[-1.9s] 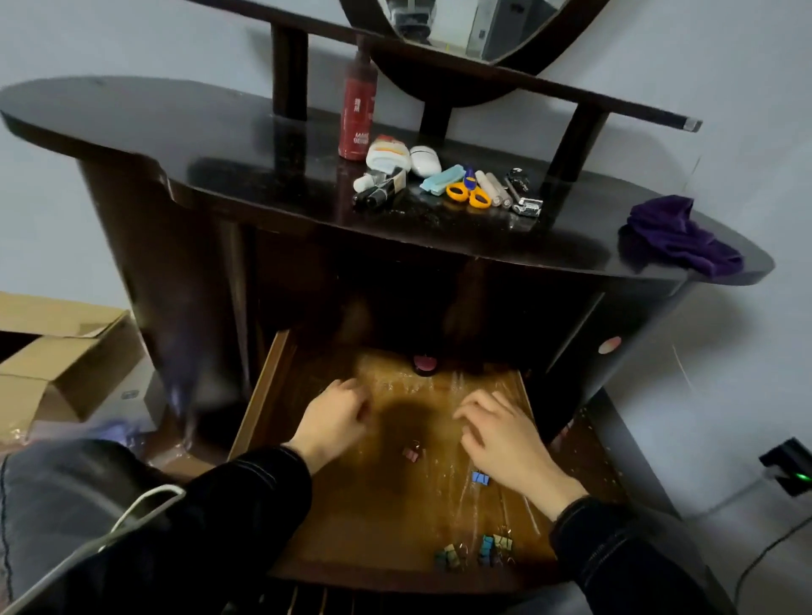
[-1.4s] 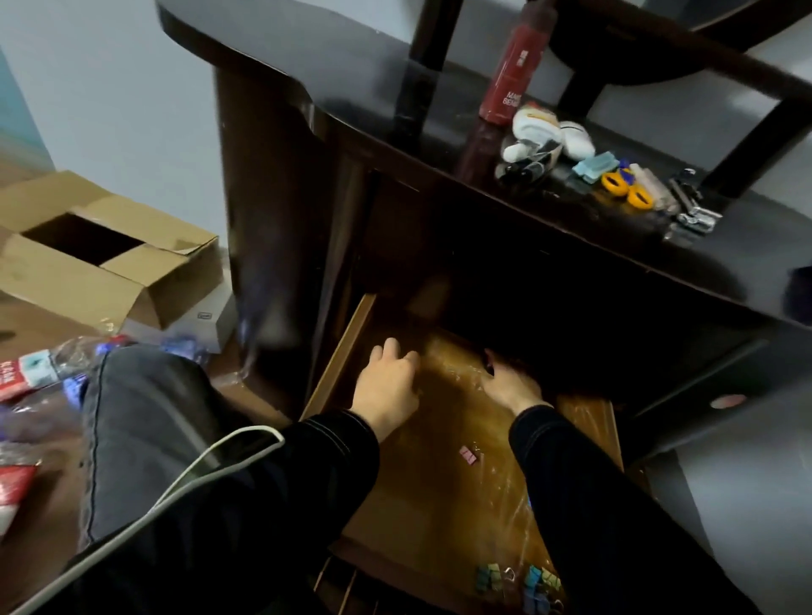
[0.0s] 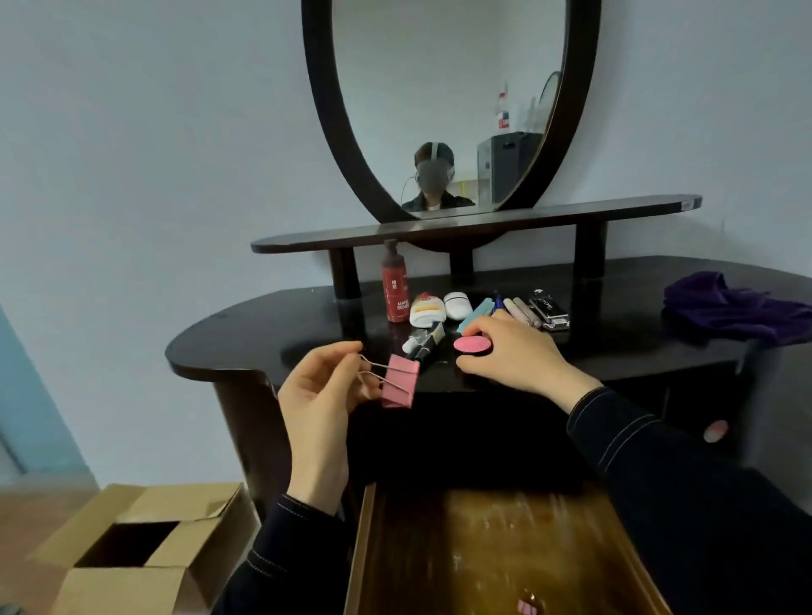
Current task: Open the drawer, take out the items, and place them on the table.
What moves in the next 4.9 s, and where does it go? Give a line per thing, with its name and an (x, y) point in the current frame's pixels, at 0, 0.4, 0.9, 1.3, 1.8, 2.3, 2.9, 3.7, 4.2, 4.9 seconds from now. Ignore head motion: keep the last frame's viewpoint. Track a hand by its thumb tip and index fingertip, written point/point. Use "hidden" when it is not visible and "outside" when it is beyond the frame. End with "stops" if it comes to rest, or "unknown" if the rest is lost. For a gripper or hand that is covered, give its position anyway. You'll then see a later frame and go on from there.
large pink binder clip: (400, 380) (383, 343) stops
small pink binder clip: (527, 607) (527, 607) (527, 607) (527, 607) (524, 599) (507, 608) hidden hidden hidden hidden
small blue binder clip: outside outside outside outside outside outside outside (512, 607) (517, 614) outside
teal and yellow binder clips: outside outside outside outside outside outside outside outside outside (519, 609)
left hand: (356, 360)/(364, 350) (364, 327)/(364, 319) (369, 367)/(375, 353) (482, 563)/(494, 566) (490, 566)/(496, 577) (513, 588)/(529, 601) (515, 593)/outside (519, 590)/(518, 601) (516, 592)/(523, 603) (516, 584)/(527, 603)
right hand: (456, 359)/(462, 337) (452, 354)/(464, 329) (467, 350)/(476, 320) (543, 528)/(536, 518) (522, 594)/(524, 593) (602, 594)/(597, 593) outside outside outside (528, 589)/(521, 580)

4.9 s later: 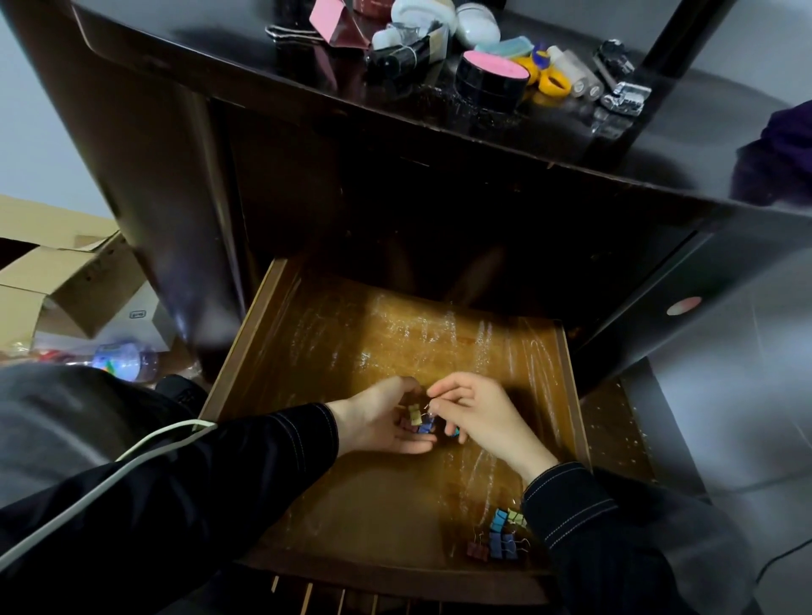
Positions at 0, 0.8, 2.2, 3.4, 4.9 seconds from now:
small pink binder clip: hidden hidden (436, 313) (390, 59) (392, 68)
small blue binder clip: (425, 427) (419, 431) (330, 245) hidden (328, 9)
teal and yellow binder clips: (417, 415) (404, 421) hidden hidden (296, 8)
left hand: (422, 394)/(426, 411) (431, 397)/(434, 416) (367, 149)/(329, 224) outside/(377, 2) (368, 162)/(369, 144)
right hand: (433, 402)/(430, 393) (436, 406)/(429, 399) (434, 299)/(442, 298) (389, 32)/(392, 14) (475, 342)/(465, 331)

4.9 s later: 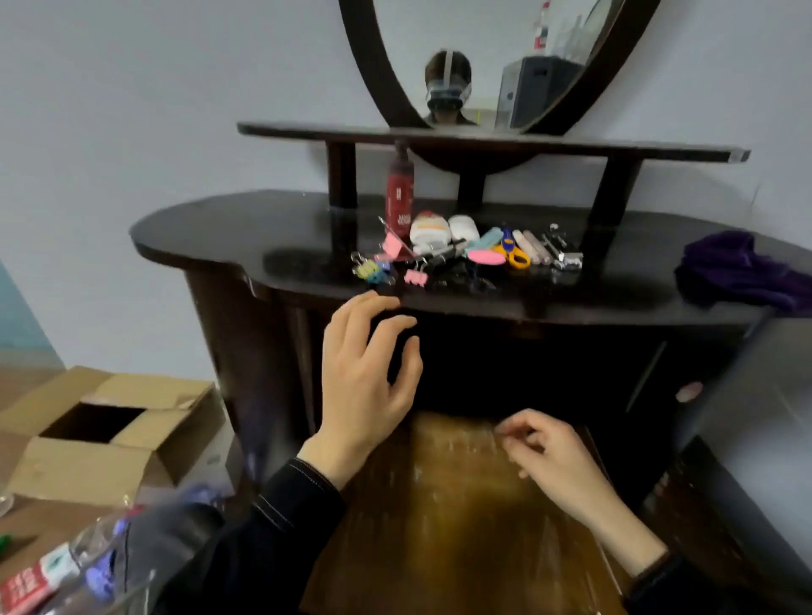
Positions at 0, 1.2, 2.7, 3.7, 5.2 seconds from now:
small yellow binder clip: outside outside (485, 555) (480, 560) hidden
pair of blue binder clips: hidden outside outside (534, 588) (439, 268)
left hand: (410, 334)/(409, 323) (504, 527)/(517, 551) (500, 526)/(518, 548) (503, 538)/(511, 549) (426, 237)/(408, 256)
right hand: (503, 441)/(493, 433) (510, 583)/(506, 563) (499, 543)/(496, 538) (554, 583)/(546, 586) (453, 269)/(445, 263)

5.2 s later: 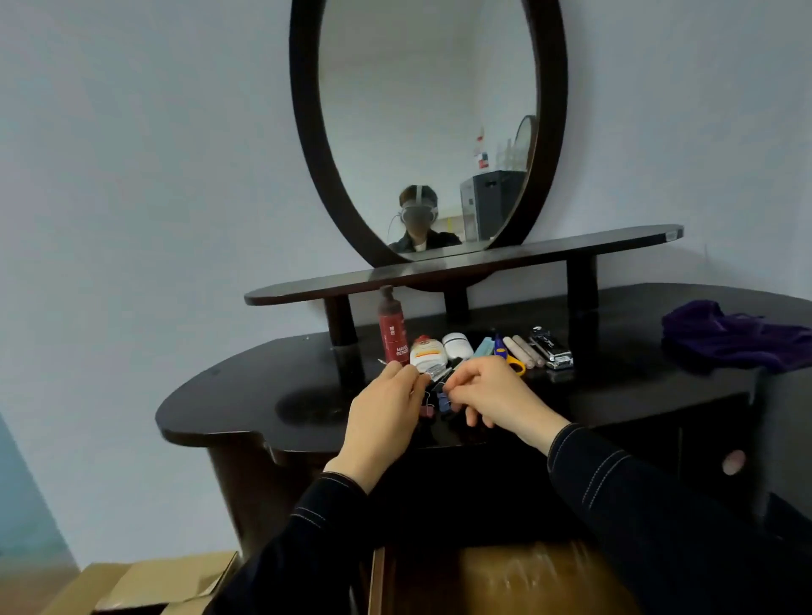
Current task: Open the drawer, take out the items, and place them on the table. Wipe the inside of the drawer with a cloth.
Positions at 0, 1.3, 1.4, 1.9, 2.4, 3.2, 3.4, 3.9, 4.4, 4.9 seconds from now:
purple cloth: (736, 336) (736, 336) (736, 336) (736, 336) (712, 325) (636, 325) (600, 335) (632, 393) (646, 577) outside
left hand: (424, 375)/(412, 395) (398, 408)/(400, 399) (397, 419)/(400, 408) (581, 427)/(564, 438) (565, 386)/(551, 401) (615, 314)/(612, 302) (586, 305)/(594, 313) (612, 403)/(636, 358) (517, 563)/(530, 544) outside/(421, 597)
right hand: (456, 397)/(447, 394) (464, 386)/(455, 383) (480, 393)/(469, 386) (661, 389)/(644, 409) (677, 344)/(700, 321) (612, 275)/(602, 282) (593, 304)/(581, 297) (635, 341)/(594, 353) (604, 569)/(598, 555) outside/(521, 608)

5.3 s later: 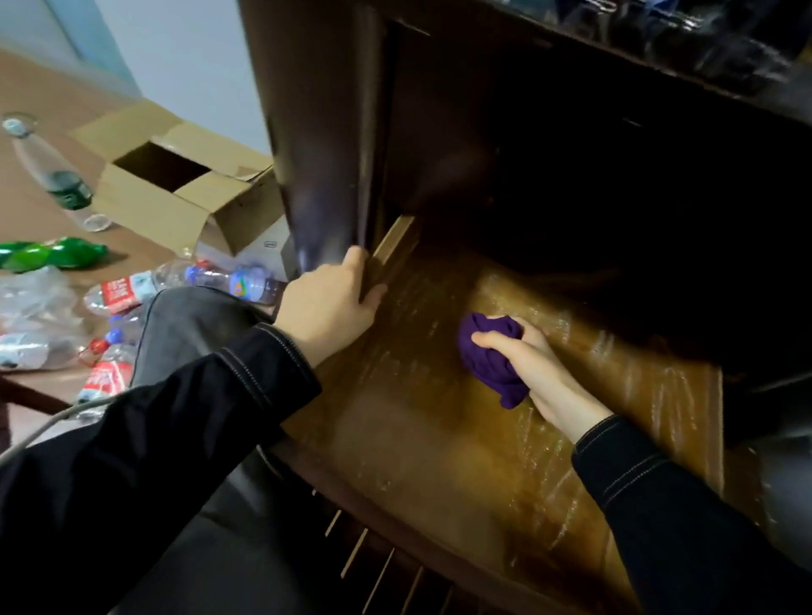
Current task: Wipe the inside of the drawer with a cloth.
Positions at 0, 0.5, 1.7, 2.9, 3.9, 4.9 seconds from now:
left hand: (382, 282)/(361, 259) (379, 288)/(358, 284) (398, 255)/(392, 232) (398, 257)/(394, 237) (397, 258)/(391, 241) (398, 256)/(389, 245)
right hand: (473, 333)/(482, 319) (486, 331)/(493, 316) (448, 273)/(444, 268) (426, 294)/(421, 284) (433, 322)/(415, 295) (457, 264)/(457, 258)

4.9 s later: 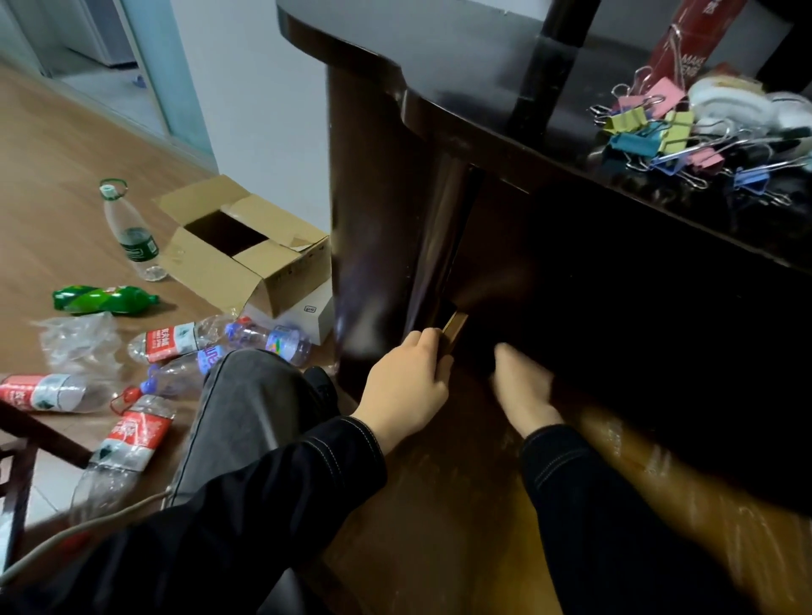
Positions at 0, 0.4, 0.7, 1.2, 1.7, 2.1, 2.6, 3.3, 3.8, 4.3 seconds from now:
purple cloth: hidden hidden hidden hidden (520, 383) (534, 382) (531, 378) (525, 400) stops
right hand: (502, 358)/(501, 351) (489, 348)/(492, 352) (489, 348)/(489, 345) (487, 377)/(482, 368) (526, 392)/(523, 359) (535, 387)/(538, 370) (524, 373)/(529, 367) (518, 406)/(517, 389) (521, 391)/(522, 371) (514, 418)/(508, 394)

